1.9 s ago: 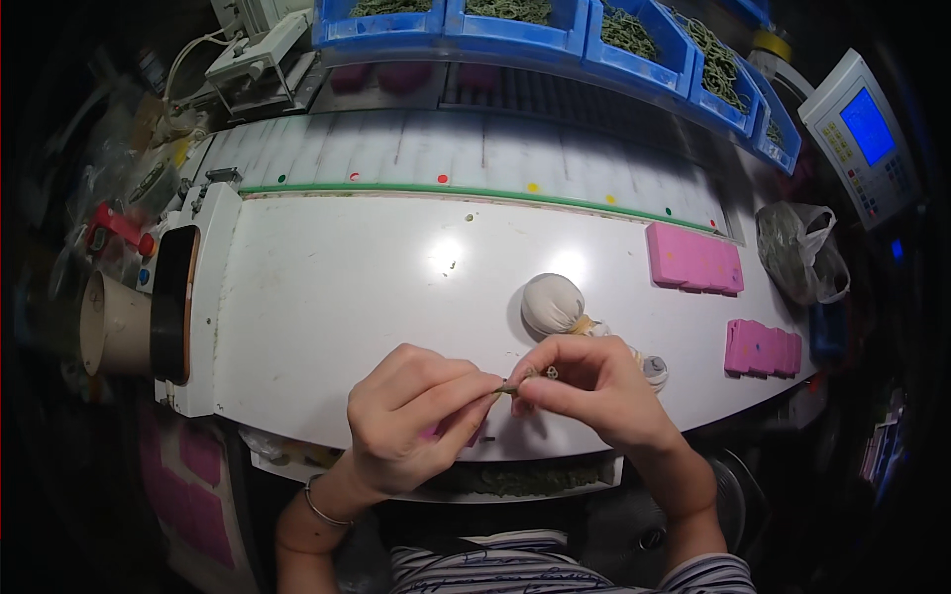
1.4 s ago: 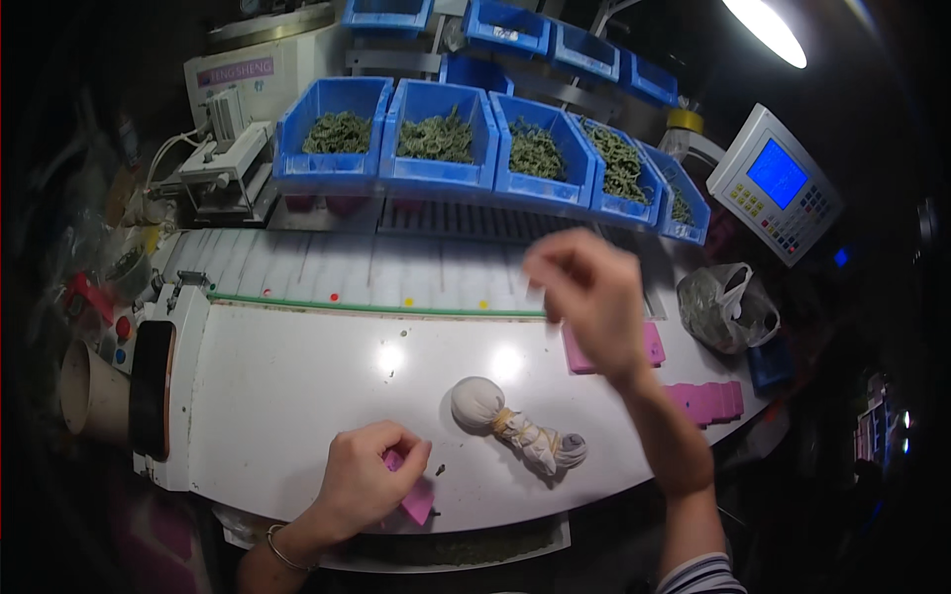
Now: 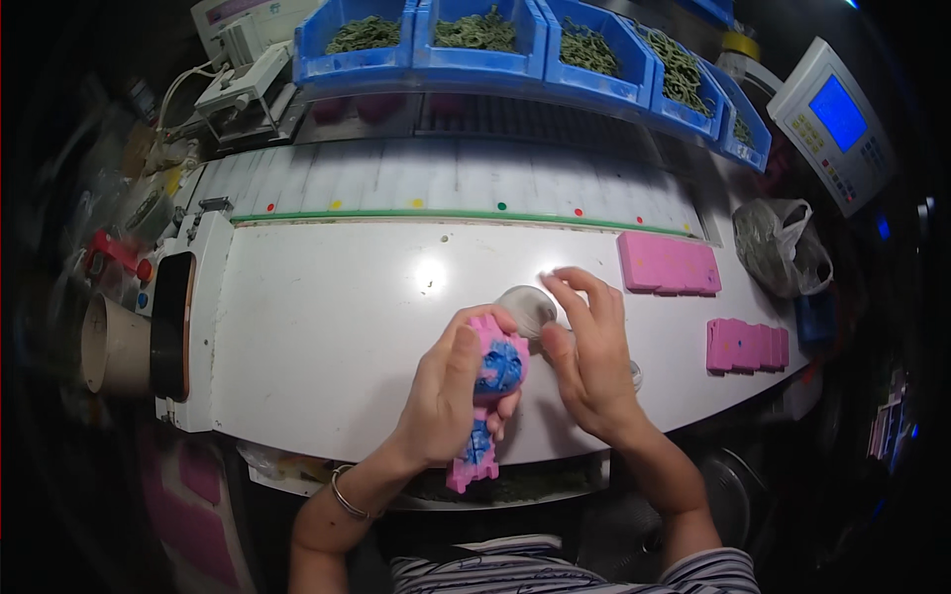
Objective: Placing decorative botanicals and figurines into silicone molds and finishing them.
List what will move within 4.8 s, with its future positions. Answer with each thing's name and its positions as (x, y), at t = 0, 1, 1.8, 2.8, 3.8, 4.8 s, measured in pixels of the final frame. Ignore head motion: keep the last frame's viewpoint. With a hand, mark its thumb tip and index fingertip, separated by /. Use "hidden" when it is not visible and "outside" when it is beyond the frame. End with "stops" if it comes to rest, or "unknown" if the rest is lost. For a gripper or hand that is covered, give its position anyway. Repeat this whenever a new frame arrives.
white cloth powder pouch: (538, 319) (532, 335) (523, 366) stops
pink silicone mold with blue cavity: (486, 401) (443, 373) (461, 377) (259, 153) (229, 166) hidden
row of four pink molds: (669, 263) (669, 263) (669, 263) (669, 263) (659, 271) (581, 259)
left hand: (466, 326)/(516, 329) (406, 298)/(449, 299) (423, 386)/(454, 297) (265, 164)/(248, 165) (342, 110)/(331, 97) (440, 410)/(459, 349)
right hand: (549, 335)/(540, 299) (547, 393)/(537, 318) (477, 391)/(478, 346) (589, 343)/(584, 323) (686, 271)/(701, 244) (612, 285)/(633, 239)

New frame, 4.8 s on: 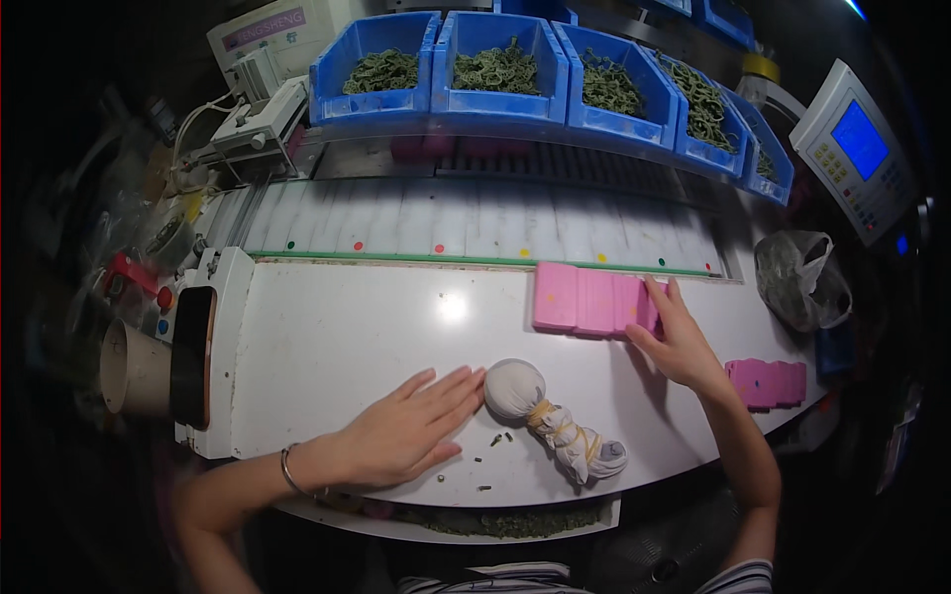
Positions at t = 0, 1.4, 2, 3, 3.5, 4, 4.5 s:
white cloth powder pouch: (547, 419) (570, 369) (584, 380) stops
row of four pink molds: (600, 301) (415, 286) stops
row of three pink molds: hidden hidden hidden (222, 573) (226, 565) (307, 467) (341, 414)
pink silicone mold with blue cavity: hidden hidden hidden (219, 537) (221, 538) (358, 454) (441, 447)
left hand: (457, 449)/(477, 391) (495, 481)/(527, 420) (483, 505)/(503, 472) (246, 550)/(212, 550) (252, 568)/(206, 551) (341, 497)/(292, 438) (467, 447)/(490, 418)
right hand: (631, 326)/(653, 277) (600, 400)/(583, 335) (438, 245)/(428, 235) (264, 433)/(263, 431) (246, 538)/(207, 528) (405, 471)/(333, 409) (465, 478)/(443, 406)

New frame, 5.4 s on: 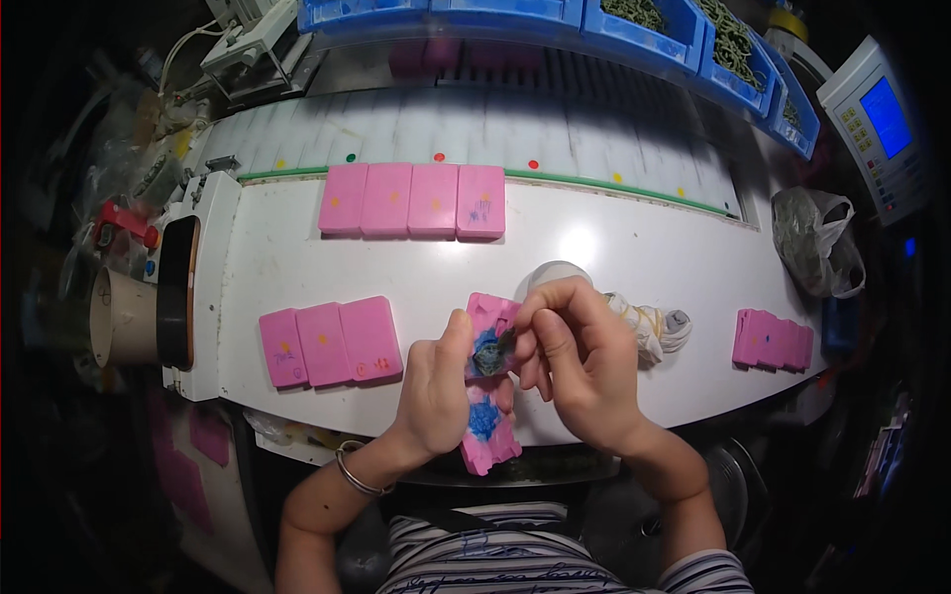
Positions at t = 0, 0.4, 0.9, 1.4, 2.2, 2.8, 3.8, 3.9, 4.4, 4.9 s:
pink silicone mold with blue cavity: (489, 383) (508, 388) (496, 376) (505, 433) (384, 42) (206, 438) (77, 403) (75, 431) (112, 509) (134, 463)
small green wax piece: (492, 353) (527, 360) (513, 371) (502, 373) outside hidden hidden hidden hidden hidden
orange air blow gun: hidden hidden hidden hidden hidden hidden (75, 404) (75, 404) (133, 449) (155, 441)
left hand: (451, 311)/(510, 358) (511, 322)/(553, 310) (469, 287)/(513, 311) (526, 396)/(521, 369) outside/(381, 10) (164, 400)/(209, 381) (57, 411)/(66, 387) unknown
right hand: (535, 317)/(514, 310) (527, 284)/(487, 320) (539, 365)/(540, 354) (535, 393)/(542, 370) (543, 355)/(540, 359) (205, 395)/(159, 393) (228, 440)/(212, 429) (208, 442)/(189, 431) (133, 483)/(132, 467) (155, 462)/(162, 435)

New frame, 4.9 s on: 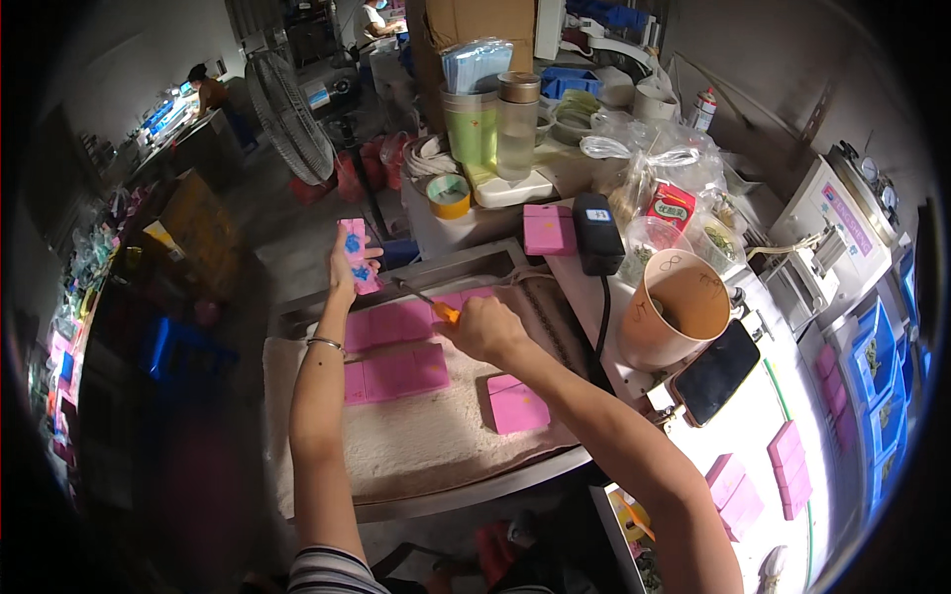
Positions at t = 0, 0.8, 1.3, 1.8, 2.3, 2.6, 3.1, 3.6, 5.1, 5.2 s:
pink silicone mold with blue cavity: (358, 257) (559, 412) (655, 455) (507, 395) (437, 336) (427, 321) (424, 331) (429, 347) (351, 336) (373, 346)
orange air blow gun: (447, 313) (484, 377) (517, 430) (517, 430) (517, 430) (517, 430) (517, 430) (517, 430) (477, 425) (486, 430)
orange toothbrush: (636, 520) (649, 521) (656, 522) (620, 497) (470, 358) (451, 347) (483, 355) (520, 328) (417, 478) (417, 478)
left hand: (338, 222)/(368, 238) (524, 339)/(598, 353) (662, 403)/(682, 408) (492, 354)/(526, 366) (418, 295)/(445, 303) (405, 280)/(433, 285) (415, 292)/(437, 306) (424, 302)/(451, 325) (346, 299)/(385, 300) (363, 302)/(405, 302)
right hand: (431, 326)/(465, 325) (598, 494)/(600, 475) (655, 567)/(663, 541) (629, 536)/(633, 512) (516, 390)/(497, 367) (491, 386)/(477, 364) (523, 389)/(511, 362) (544, 359)/(536, 344) (488, 407)/(491, 388) (489, 414)/(494, 394)

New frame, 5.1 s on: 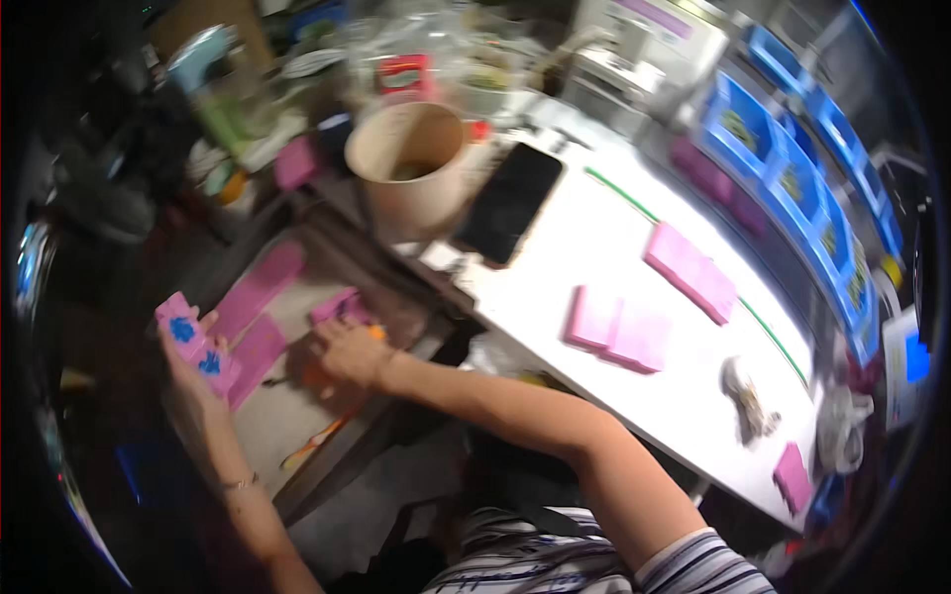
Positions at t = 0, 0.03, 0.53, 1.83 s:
white cloth powder pouch: (747, 398) (747, 398) (746, 393) (750, 369)
pink silicone mold with blue cavity: (196, 345) (209, 343) (651, 373) (718, 379)
orange air blow gun: (333, 368) (337, 369) (365, 354) (365, 354)
left hand: (175, 315)/(208, 299) (181, 310)/(216, 292) (646, 312)/(664, 347) (724, 333)/(726, 364)
right hand: (338, 348)/(333, 329) (336, 353)/(332, 333) (734, 413)/(747, 367) (743, 411)/(769, 355)

